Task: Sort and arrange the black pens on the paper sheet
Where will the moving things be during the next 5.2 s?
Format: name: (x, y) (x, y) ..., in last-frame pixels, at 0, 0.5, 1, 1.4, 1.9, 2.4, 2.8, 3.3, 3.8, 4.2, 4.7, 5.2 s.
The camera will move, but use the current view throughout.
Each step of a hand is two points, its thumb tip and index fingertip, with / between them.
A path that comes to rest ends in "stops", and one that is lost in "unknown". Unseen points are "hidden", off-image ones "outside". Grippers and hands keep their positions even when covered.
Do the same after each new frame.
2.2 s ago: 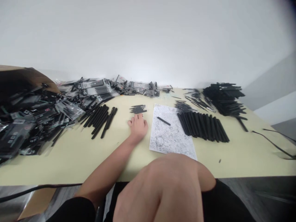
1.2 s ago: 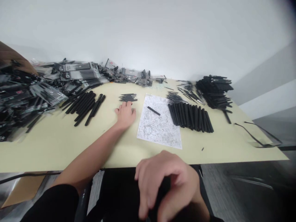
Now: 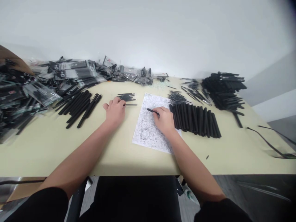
black pen barrel: (154, 112) (155, 109) (150, 111) (148, 111) (148, 111) (146, 112) (147, 114) (145, 108) stops
thin pen refill: (130, 105) (135, 106) (139, 108) (138, 110) (138, 110) (138, 112) hidden hidden hidden hidden hidden hidden
small black pen tip: hidden hidden (130, 109) (129, 108) (131, 110) (132, 112) (137, 112) (135, 109) (133, 109) (135, 107) stops
left hand: (123, 105)/(126, 106) (127, 105)/(130, 106) (135, 110)/(134, 103) (132, 110)/(130, 100) (133, 111)/(132, 104) (135, 113)/(132, 107) (141, 115)/(139, 110) (137, 110)/(136, 110) (132, 111)/(136, 109) (132, 109)/(136, 107) stops
right hand: (155, 113)/(152, 111) (157, 111)/(154, 109) (152, 112)/(149, 111) (151, 112)/(148, 111) (151, 112)/(148, 111) (149, 114)/(146, 112) (145, 116)/(145, 113) (155, 109)/(152, 107) stops

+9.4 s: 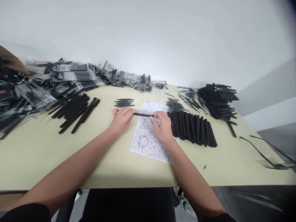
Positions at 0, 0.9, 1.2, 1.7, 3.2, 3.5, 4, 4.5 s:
left hand: (133, 114)/(137, 113) (132, 115)/(137, 114) (136, 119)/(135, 116) (138, 121)/(135, 118) (132, 119)/(134, 119) (132, 117)/(134, 117) stops
right hand: (151, 117)/(151, 118) (152, 117)/(151, 115) (152, 118)/(150, 117) (153, 118)/(152, 122) (154, 115)/(154, 123) (153, 117)/(153, 117) (151, 117)/(152, 117) (149, 119)/(150, 119)

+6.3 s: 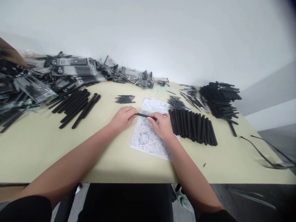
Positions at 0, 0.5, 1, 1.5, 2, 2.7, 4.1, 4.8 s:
black pen barrel: (146, 116) (147, 121) (167, 120) hidden hidden hidden hidden hidden
bunch of black capped pens: (70, 101) (70, 101) (70, 101) (70, 101) (70, 101) (70, 103) (74, 109) (80, 107)
bunch of black capped pens: (74, 112) (74, 112) (74, 112) (74, 112) (74, 112) (74, 112) (74, 112) (89, 108)
left hand: (137, 115)/(138, 115) (141, 120)/(143, 113) (134, 112)/(134, 108) (133, 112)/(132, 108) (131, 110)/(129, 106) (101, 100)/(78, 95) (74, 100)/(73, 98) (83, 102)/(80, 96)
right hand: (148, 117)/(149, 119) (146, 121)/(149, 124) (168, 120)/(168, 118) (164, 119)/(162, 117) (158, 117)/(159, 118) (157, 117)/(158, 117) stops

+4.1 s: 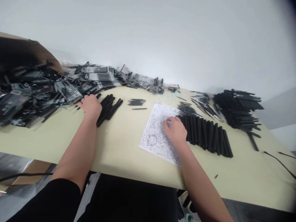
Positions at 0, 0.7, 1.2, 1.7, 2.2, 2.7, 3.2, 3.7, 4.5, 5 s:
bunch of black capped pens: (95, 108) (100, 106) (106, 107) (108, 107) (110, 107) (109, 107) (115, 102) (146, 123) (149, 126) (151, 122)
bunch of black capped pens: (105, 109) (107, 107) (112, 107) (113, 112) (112, 117) (111, 118) (114, 118) (114, 113) stops
black capped pen: (115, 110) (115, 110) (119, 110) (119, 110) (120, 109) (125, 109) stops
left hand: (95, 100)/(94, 98) (102, 102)/(100, 97) (124, 105)/(105, 99) (121, 105)/(108, 99) (116, 103)/(111, 100) (112, 101)/(109, 99) (119, 99)/(118, 96) (153, 116)/(151, 116) (156, 120)/(156, 119) (153, 114)/(153, 110)
right hand: (165, 121)/(166, 121) (165, 121)/(166, 122) (165, 121)/(166, 122) (165, 121)/(166, 122) (165, 121)/(166, 123) (165, 121)/(166, 122) (165, 122)/(166, 122) (157, 120)/(155, 123) (154, 120)/(152, 124) (152, 122)/(150, 126)

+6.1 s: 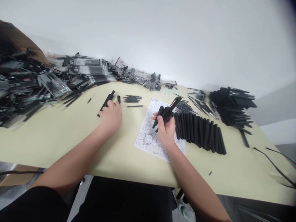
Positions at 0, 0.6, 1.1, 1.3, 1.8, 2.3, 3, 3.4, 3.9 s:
bunch of black capped pens: (166, 114) (162, 117) (163, 117) (162, 117) (161, 118) (149, 119) (147, 124) (145, 124) (144, 124)
left hand: (114, 112)/(115, 109) (115, 109)/(119, 105) (124, 103)/(109, 95) (123, 105)/(108, 96) (120, 104)/(112, 96) (146, 126)/(147, 109) (146, 128)/(144, 123) (144, 127)/(143, 122) (142, 126)/(141, 122)
right hand: (159, 116)/(160, 116) (158, 116)/(159, 115) (158, 116)/(159, 114) (157, 117)/(158, 114) (158, 116)/(159, 114) (151, 123)/(146, 117) (150, 127)/(143, 118) (149, 128)/(145, 115) (149, 127)/(144, 118)

